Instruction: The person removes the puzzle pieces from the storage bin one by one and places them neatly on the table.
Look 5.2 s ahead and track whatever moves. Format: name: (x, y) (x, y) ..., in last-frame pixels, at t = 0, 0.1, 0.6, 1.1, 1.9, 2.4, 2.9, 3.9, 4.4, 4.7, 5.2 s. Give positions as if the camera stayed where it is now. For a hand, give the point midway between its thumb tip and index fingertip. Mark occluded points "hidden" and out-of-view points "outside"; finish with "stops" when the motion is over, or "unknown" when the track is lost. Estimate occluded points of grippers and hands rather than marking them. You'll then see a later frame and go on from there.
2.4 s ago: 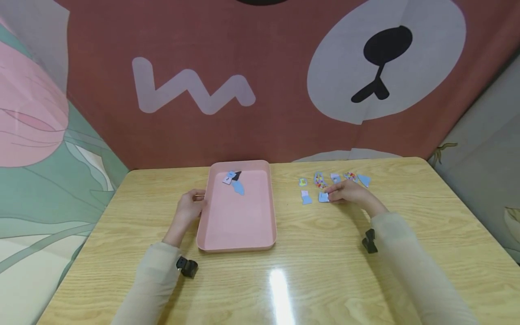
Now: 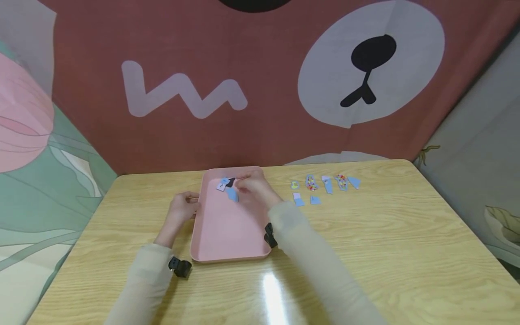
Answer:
long light blue puzzle piece: (232, 194) (232, 194) (232, 194) (235, 194) (235, 194) (232, 199) (231, 196) (241, 175) (273, 176) (291, 176) (312, 186)
right hand: (237, 181) (236, 181) (236, 186) (238, 193) (238, 196) (237, 200) (236, 196) (246, 173) (277, 172) (295, 171) (316, 179)

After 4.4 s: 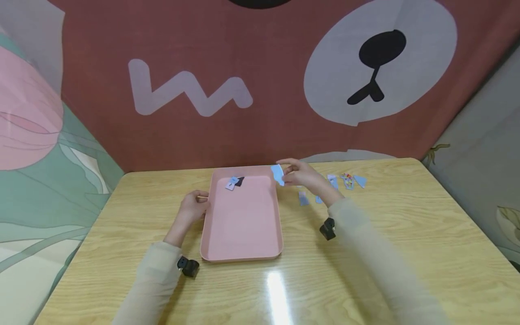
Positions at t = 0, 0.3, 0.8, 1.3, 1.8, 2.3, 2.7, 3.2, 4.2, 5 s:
long light blue puzzle piece: (278, 174) (296, 175) (318, 185) (333, 192) (340, 198) (340, 200) (339, 201) (339, 202) (340, 203) hidden
right hand: (282, 170) (300, 170) (322, 178) (338, 187) (345, 192) (346, 196) (345, 197) (344, 200) (328, 178) (271, 169)

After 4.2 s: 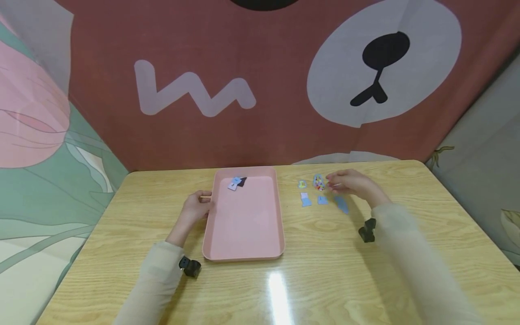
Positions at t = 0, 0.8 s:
right hand: (330, 179) (274, 170)

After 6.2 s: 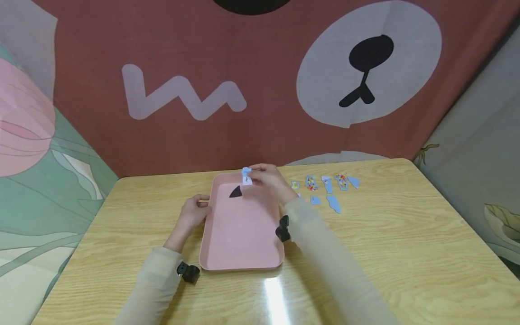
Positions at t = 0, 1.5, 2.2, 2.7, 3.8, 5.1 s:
blue and pale pink puzzle piece: (247, 176) (309, 180) (337, 189) (347, 196) (349, 203) hidden
right hand: (249, 171) (313, 174) (343, 184) (351, 193) (352, 198) (284, 171)

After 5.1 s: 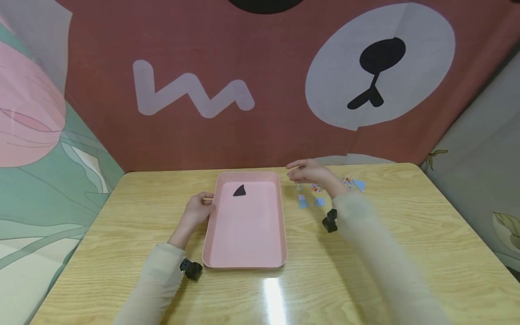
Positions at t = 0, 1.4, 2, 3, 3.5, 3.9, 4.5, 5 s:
triangular blue puzzle piece with black back: (240, 191) (240, 191) (240, 191) (241, 197) (239, 192) (245, 186) (250, 172) (276, 165)
right hand: (290, 171) (244, 185) (247, 190) (241, 198) (240, 195) (249, 183) (257, 170) (282, 163)

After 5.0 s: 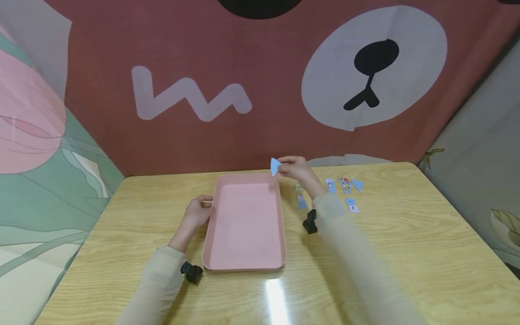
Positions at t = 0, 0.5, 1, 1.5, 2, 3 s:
triangular blue puzzle piece with black back: (275, 166) (312, 172) (339, 183) (356, 191) (364, 198) (367, 202)
right hand: (280, 164) (317, 168) (344, 179) (359, 188) (369, 194) (374, 199)

